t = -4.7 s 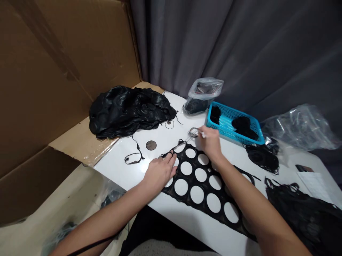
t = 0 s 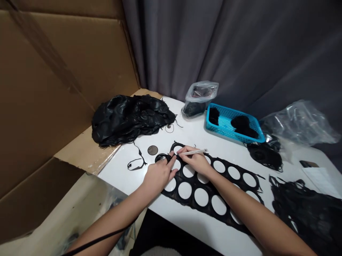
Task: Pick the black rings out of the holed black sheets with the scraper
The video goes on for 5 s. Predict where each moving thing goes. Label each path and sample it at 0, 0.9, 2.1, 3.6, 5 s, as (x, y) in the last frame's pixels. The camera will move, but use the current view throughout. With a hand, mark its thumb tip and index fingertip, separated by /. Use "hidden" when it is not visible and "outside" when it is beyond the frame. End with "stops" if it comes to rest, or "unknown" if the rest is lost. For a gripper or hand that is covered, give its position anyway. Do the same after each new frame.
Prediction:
white pen-shaped scraper: (193, 152) (198, 136) (198, 162) (223, 151) (271, 153)
bunch of black rings: (162, 158) (161, 159) (173, 162) (186, 162) (201, 163)
left hand: (174, 170)/(175, 157) (172, 168)/(174, 156) (184, 174)/(187, 161) (196, 176)/(199, 164) (212, 179)/(214, 168)
right hand: (181, 154)/(182, 158) (196, 138)/(192, 140) (193, 160)/(190, 162) (221, 150)/(216, 151) (255, 150)/(252, 152)

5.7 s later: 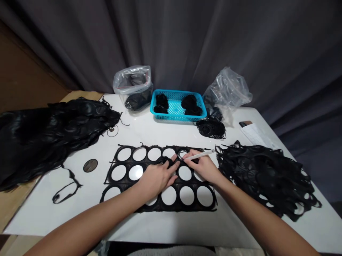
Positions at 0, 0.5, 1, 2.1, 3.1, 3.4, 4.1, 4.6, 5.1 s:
white pen-shaped scraper: (200, 155) (199, 156) (206, 145) (208, 165) (241, 125) (227, 166) (221, 175) (226, 163) (248, 152)
bunch of black rings: (164, 161) (164, 161) (164, 161) (179, 161) (178, 170) (181, 175) (180, 177) (181, 177) (170, 182)
left hand: (175, 176)/(179, 162) (175, 176)/(180, 162) (174, 176)/(178, 163) (190, 175)/(194, 161) (188, 186)/(191, 170) (192, 194)/(195, 177) (192, 194)/(196, 178) (191, 194)/(196, 179) (178, 201)/(182, 182)
right hand: (185, 159)/(186, 161) (186, 159)/(187, 162) (201, 144)/(198, 146) (200, 162)/(197, 163) (219, 121)/(227, 125) (211, 168)/(211, 171) (204, 176)/(205, 180) (221, 161)/(216, 161) (235, 150)/(234, 153)

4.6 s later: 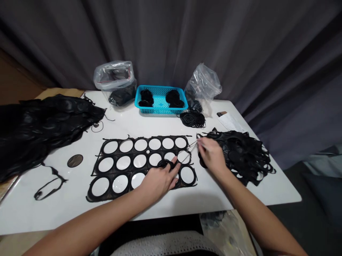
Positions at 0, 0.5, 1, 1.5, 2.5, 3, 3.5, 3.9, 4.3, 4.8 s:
white pen-shaped scraper: (203, 147) (220, 136) (184, 157) (183, 166) (169, 160) (167, 164) (177, 138) (154, 157) (150, 162) (158, 142)
bunch of black rings: (166, 164) (156, 170) (153, 172) (152, 172) (140, 177) (140, 178) (140, 177) (122, 181) stops
left hand: (175, 178)/(179, 165) (164, 185)/(167, 169) (165, 186)/(166, 168) (164, 186)/(166, 169) (151, 188)/(153, 172) (151, 188)/(153, 172) (151, 189)/(153, 173) (136, 188)/(137, 173) (136, 191)/(138, 175) (135, 192)/(137, 176)
right hand: (199, 146)/(195, 147) (210, 136)/(210, 139) (170, 162)/(170, 164) (170, 168)/(170, 172) (157, 167)/(156, 170) (156, 168)/(157, 173) (173, 140)/(171, 142) (143, 166)/(144, 168) (139, 171)/(140, 172) (153, 143)/(152, 146)

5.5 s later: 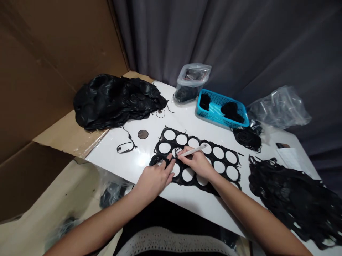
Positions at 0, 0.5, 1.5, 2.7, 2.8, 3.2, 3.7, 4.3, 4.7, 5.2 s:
white pen-shaped scraper: (192, 151) (198, 146) (177, 149) (276, 137) (263, 143) (191, 171) (174, 170) (201, 155) (190, 172) (188, 178)
holed black sheet: (197, 159) (197, 159) (196, 162) (198, 159) (201, 161) (199, 166) (197, 166) (196, 163) (198, 165) (198, 164)
bunch of black rings: (158, 161) (158, 161) (148, 160) (144, 157) (143, 160) (138, 178) (139, 178) (140, 178) (153, 178) (153, 177)
left hand: (171, 173)/(174, 160) (170, 173)/(174, 160) (160, 169)/(161, 155) (159, 165)/(160, 153) (158, 170)/(159, 158) (152, 188)/(155, 175) (152, 189)/(155, 175) (154, 187)/(157, 174) (164, 190)/(168, 176) (163, 189)/(167, 177)
right hand: (179, 156)/(183, 158) (192, 143)/(189, 146) (165, 152)/(167, 156) (260, 130)/(266, 136) unknown

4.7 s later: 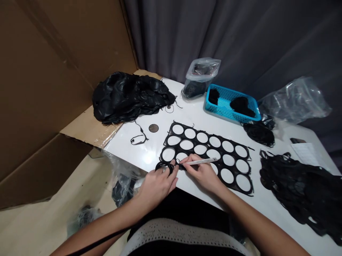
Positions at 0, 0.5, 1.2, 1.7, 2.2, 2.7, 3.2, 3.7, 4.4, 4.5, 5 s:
white pen-shaped scraper: (199, 161) (198, 166) (232, 150) (214, 165) (224, 154) (237, 170) (232, 171) (240, 174) (252, 178) (250, 177) (241, 194)
bunch of black rings: (164, 166) (164, 166) (168, 160) (179, 167) (179, 164) (193, 168) (193, 168) (194, 166) (209, 171) stops
left hand: (174, 177)/(177, 165) (173, 177)/(177, 166) (180, 172)/(181, 164) (188, 178)/(192, 167) (188, 177)/(192, 168) (202, 182)/(208, 172) (202, 183)/(207, 173) (201, 181)/(206, 172) (217, 186)/(224, 177) stops
right hand: (185, 163)/(182, 165) (193, 157)/(188, 159) (216, 148)/(214, 152) (200, 165)/(200, 169) (218, 150)/(213, 153) (218, 169)/(214, 170) (216, 169)/(213, 172) unknown

